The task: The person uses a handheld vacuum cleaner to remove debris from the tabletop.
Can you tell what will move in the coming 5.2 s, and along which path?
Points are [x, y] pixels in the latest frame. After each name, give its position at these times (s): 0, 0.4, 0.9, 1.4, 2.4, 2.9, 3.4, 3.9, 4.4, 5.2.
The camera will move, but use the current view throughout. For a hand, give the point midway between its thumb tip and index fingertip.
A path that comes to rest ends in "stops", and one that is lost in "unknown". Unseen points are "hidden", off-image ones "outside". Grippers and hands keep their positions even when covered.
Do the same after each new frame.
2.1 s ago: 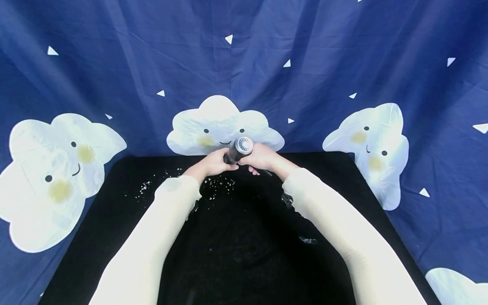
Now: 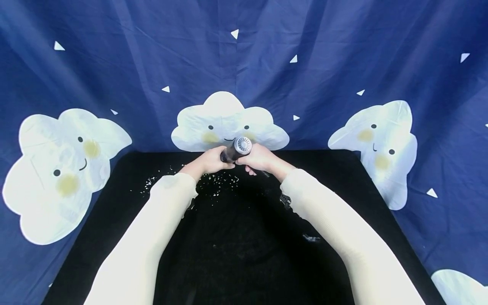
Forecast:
black handheld vacuum cleaner: [237, 150] [234, 152] [233, 154] [232, 154] [240, 154] [237, 155] [239, 153] [246, 153] [253, 153] [259, 152]
left hand: [230, 162] [227, 164] [225, 166] [223, 168] [233, 168] [229, 169] [232, 166] [240, 166] [247, 167] [255, 168]
right hand: [237, 164] [233, 164] [232, 166] [230, 167] [240, 167] [237, 169] [241, 167] [249, 167] [255, 166] [263, 168]

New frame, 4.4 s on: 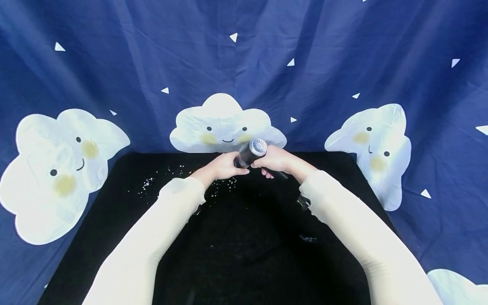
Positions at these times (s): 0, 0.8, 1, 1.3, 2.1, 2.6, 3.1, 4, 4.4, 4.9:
left hand: [245, 168] [253, 169] [255, 171] [254, 172] [248, 171] [246, 170] [244, 170] [241, 171] [238, 172] [236, 173]
right hand: [253, 167] [261, 168] [263, 169] [261, 171] [258, 172] [255, 172] [252, 171] [250, 173] [247, 174] [245, 175]

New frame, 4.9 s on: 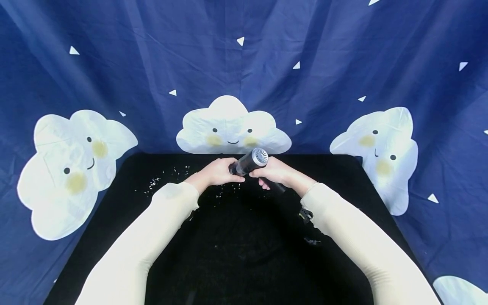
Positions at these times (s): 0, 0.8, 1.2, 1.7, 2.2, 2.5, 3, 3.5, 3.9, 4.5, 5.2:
black handheld vacuum cleaner: [251, 162] [250, 162] [254, 161] [256, 161] [255, 161] [256, 160] [257, 160] [264, 160] stops
left hand: [241, 174] [240, 176] [244, 175] [245, 177] [245, 175] [248, 173] [250, 172] [255, 174] [259, 175] [259, 178] [255, 179]
right hand: [250, 176] [251, 177] [253, 175] [256, 177] [255, 175] [257, 176] [259, 176] [265, 174] [269, 175] stops

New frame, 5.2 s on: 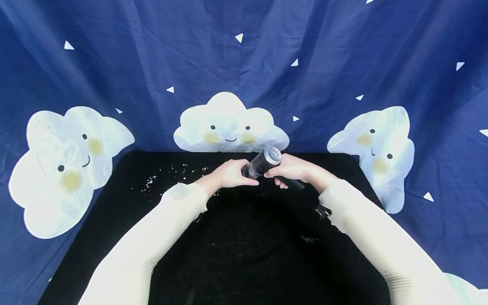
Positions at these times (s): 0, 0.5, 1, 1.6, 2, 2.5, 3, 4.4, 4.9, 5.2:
black handheld vacuum cleaner: [264, 161] [264, 162] [265, 159] [262, 161] [258, 162] [255, 164] [255, 165] [250, 170] stops
left hand: [253, 177] [252, 179] [253, 174] [251, 175] [247, 177] [243, 178] [243, 181] [236, 184] [237, 187] [239, 189]
right hand: [265, 177] [266, 178] [265, 174] [263, 176] [259, 178] [256, 179] [257, 181] [250, 184] [251, 186] [254, 187]

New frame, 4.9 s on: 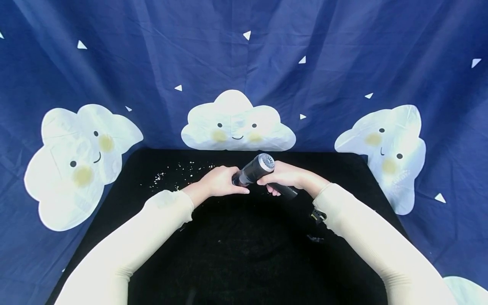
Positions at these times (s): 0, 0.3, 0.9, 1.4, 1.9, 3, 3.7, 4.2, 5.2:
black handheld vacuum cleaner: [256, 169] [258, 169] [257, 167] [250, 168] [246, 166] [243, 162] [247, 162] [242, 162] [239, 157]
left hand: [243, 185] [245, 187] [243, 184] [237, 182] [233, 179] [230, 176] [235, 174] [230, 174] [229, 168]
right hand: [258, 184] [260, 185] [258, 182] [251, 183] [246, 181] [242, 177] [245, 176] [240, 176] [236, 171]

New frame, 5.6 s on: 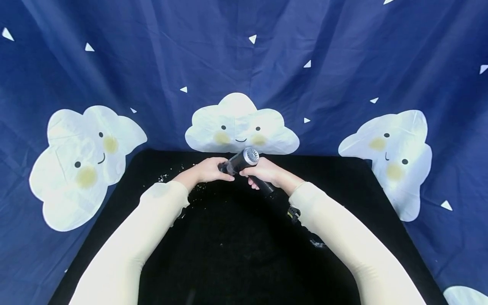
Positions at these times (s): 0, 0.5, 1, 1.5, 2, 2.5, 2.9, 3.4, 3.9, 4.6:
black handheld vacuum cleaner: [242, 160] [240, 163] [239, 166] [241, 169] [241, 169] [242, 168] [239, 171] [233, 174] [235, 176] [244, 176]
left hand: [231, 173] [228, 177] [227, 180] [227, 184] [227, 186] [227, 184] [224, 187] [220, 191] [221, 194] [230, 195]
right hand: [241, 175] [241, 178] [239, 181] [241, 184] [242, 185] [241, 184] [239, 186] [233, 189] [236, 191] [245, 191]

